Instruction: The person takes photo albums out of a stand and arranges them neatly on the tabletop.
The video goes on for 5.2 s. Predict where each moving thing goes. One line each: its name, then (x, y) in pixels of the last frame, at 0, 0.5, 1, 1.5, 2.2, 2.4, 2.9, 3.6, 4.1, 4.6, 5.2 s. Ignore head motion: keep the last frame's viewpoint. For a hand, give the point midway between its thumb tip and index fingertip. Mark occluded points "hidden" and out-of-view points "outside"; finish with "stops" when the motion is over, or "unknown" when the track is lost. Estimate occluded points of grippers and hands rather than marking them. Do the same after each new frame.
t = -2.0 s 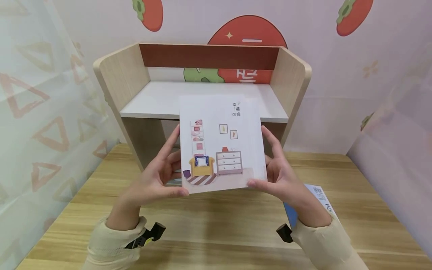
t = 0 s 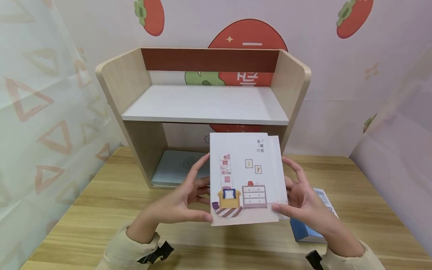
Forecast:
white photo album with room illustration: (247, 178) (252, 183) (254, 189) (258, 196) (259, 209) (259, 210) (261, 215) (263, 221) (263, 225) stops
left hand: (210, 186) (217, 191) (221, 194) (227, 199) (229, 206) (230, 209) (232, 213) (234, 219) (234, 222) stops
right hand: (279, 183) (283, 188) (284, 191) (285, 197) (285, 208) (285, 209) (286, 214) (286, 220) (285, 224) (286, 226) (287, 230)

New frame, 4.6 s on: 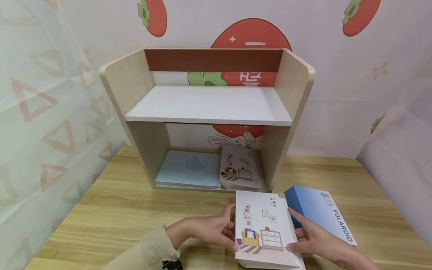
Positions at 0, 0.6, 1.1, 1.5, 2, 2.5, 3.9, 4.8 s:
left hand: (237, 225) (238, 225) (238, 223) (239, 224) (241, 225) (240, 225) (215, 174) (221, 173)
right hand: (290, 228) (290, 233) (287, 234) (285, 232) (285, 233) (284, 227) (260, 188) (255, 188)

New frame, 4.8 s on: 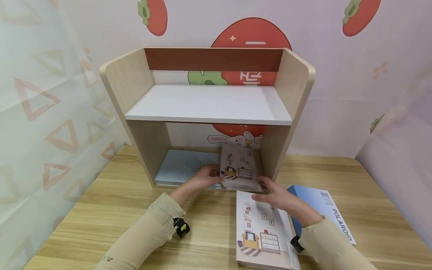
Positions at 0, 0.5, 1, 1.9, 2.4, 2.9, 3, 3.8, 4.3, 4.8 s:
white photo album with room illustration: (241, 167) (241, 166) (241, 166) (240, 165) (238, 164) (239, 161) (239, 161) (234, 161) (234, 164) (233, 168)
left hand: (221, 173) (225, 176) (225, 176) (225, 173) (224, 171) (223, 171) (222, 171) (214, 172) (214, 174) (211, 174)

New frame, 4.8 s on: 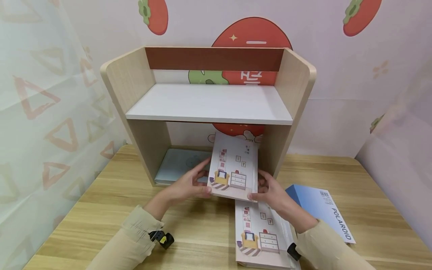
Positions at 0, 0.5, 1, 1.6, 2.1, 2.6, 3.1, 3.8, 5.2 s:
white photo album with room illustration: (234, 167) (234, 170) (231, 174) (224, 181) (219, 187) (212, 194) (205, 201) (202, 208) (199, 220)
left hand: (211, 173) (210, 176) (206, 180) (199, 188) (192, 194) (185, 202) (178, 209) (176, 216) (175, 225)
right hand: (253, 183) (253, 185) (253, 187) (248, 193) (242, 199) (236, 205) (229, 212) (225, 220) (222, 233)

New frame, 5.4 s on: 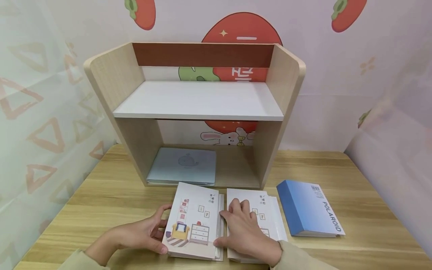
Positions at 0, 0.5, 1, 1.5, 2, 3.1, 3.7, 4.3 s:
white photo album with room illustration: (195, 221) (197, 226) (193, 232) stops
light blue whale photo album: (183, 165) (183, 165) (183, 165) (183, 165) (183, 165) (186, 166) (191, 168) (194, 167)
left hand: (170, 227) (172, 232) (167, 219) (156, 180) (159, 169) stops
right hand: (217, 231) (221, 233) (220, 201) (221, 179) (216, 173) (211, 172) (220, 168) (225, 168)

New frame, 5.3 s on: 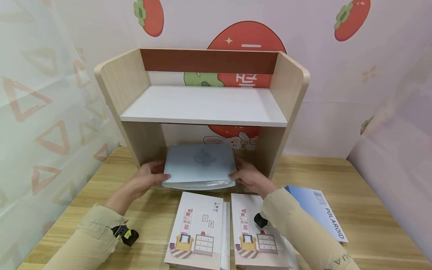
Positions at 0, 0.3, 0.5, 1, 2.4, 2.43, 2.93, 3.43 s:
light blue whale photo album: (200, 165) (201, 165) (201, 166) (200, 171) (181, 194) (179, 194) (170, 197) (162, 199)
left hand: (166, 170) (166, 171) (167, 173) (164, 176) (136, 199) (135, 200) (125, 202) (117, 204)
right hand: (231, 167) (233, 167) (234, 168) (235, 172) (220, 195) (219, 195) (211, 197) (201, 200)

